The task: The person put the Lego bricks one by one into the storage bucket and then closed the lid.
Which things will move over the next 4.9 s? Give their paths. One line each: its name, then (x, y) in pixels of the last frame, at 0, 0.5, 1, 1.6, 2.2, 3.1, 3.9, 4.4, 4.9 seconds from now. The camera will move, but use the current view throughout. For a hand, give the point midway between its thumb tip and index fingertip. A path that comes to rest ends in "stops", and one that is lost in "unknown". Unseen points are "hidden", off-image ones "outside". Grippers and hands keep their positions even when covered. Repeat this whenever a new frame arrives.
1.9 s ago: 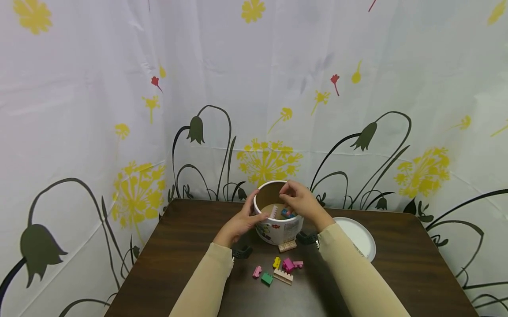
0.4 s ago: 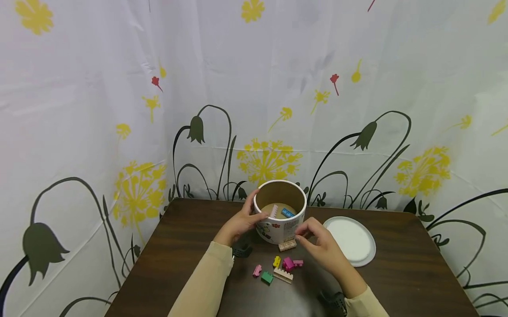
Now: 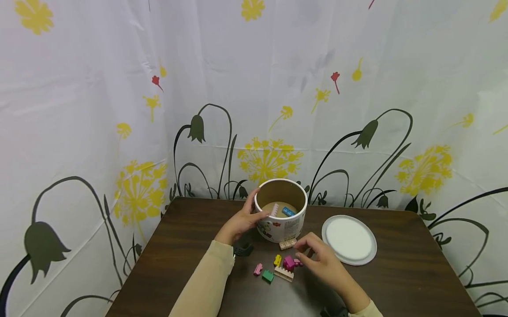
magenta Lego brick: (289, 263) (289, 263) (289, 262) (288, 262) (294, 254) (300, 237) (289, 169) (282, 176) (281, 178)
right hand: (284, 249) (281, 250) (277, 253) (278, 255) (284, 248) (289, 240) (278, 173) (271, 177) (270, 177)

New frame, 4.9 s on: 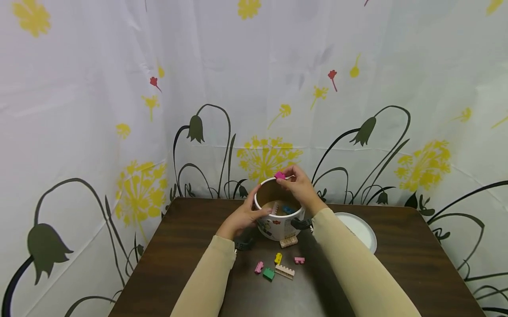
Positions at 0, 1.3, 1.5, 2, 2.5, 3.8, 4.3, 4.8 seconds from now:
magenta Lego brick: (280, 176) (278, 187) (283, 202) stops
right hand: (270, 176) (269, 178) (270, 178) (271, 178) (272, 180) (282, 258) (274, 268) (273, 269)

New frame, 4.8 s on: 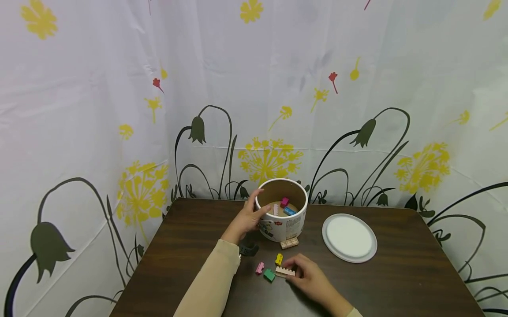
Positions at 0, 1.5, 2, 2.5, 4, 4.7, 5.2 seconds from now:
long cream Lego brick: (285, 273) (292, 262) (291, 262) (297, 231) (278, 183) (275, 207) (275, 207)
right hand: (274, 270) (281, 262) (279, 262) (287, 229) (267, 182) stops

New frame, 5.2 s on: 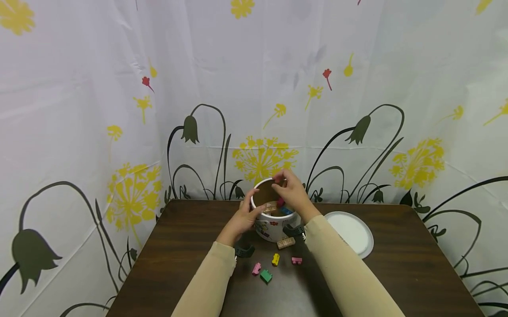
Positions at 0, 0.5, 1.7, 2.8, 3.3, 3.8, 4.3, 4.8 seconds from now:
right hand: (263, 182) (260, 184) (286, 231) (289, 259) (285, 262) (284, 265) stops

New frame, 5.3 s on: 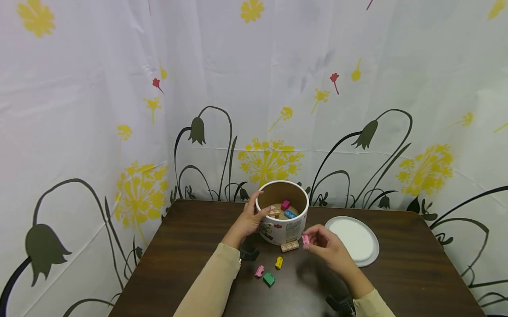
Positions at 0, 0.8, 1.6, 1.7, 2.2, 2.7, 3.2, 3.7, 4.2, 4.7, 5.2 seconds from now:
small pink Lego brick: (306, 240) (285, 186) (281, 212) stops
long cream Lego brick: (290, 246) (290, 246) (290, 246) (290, 246) (290, 246) (290, 246) (290, 246) (289, 246) (292, 250) (293, 254) (291, 257)
right hand: (293, 238) (268, 186) (264, 188) (264, 188) (266, 189) (271, 189) (292, 209) (280, 246) (282, 254) (283, 252) (282, 257)

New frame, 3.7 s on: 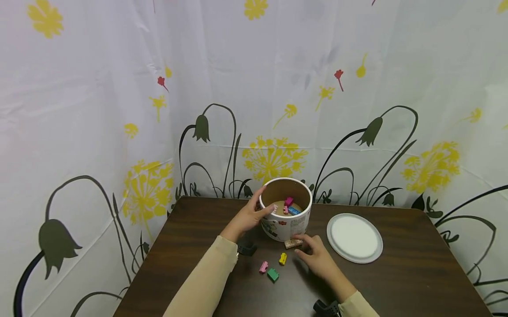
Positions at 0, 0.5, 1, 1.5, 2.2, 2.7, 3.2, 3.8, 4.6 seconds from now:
long cream Lego brick: (293, 243) (295, 247) (296, 251) (294, 254) (301, 219) (296, 190) (292, 193) (281, 213) (281, 213)
right hand: (283, 243) (286, 251) (287, 248) (285, 253) (293, 220) (288, 193) (285, 196) (284, 197) (286, 206)

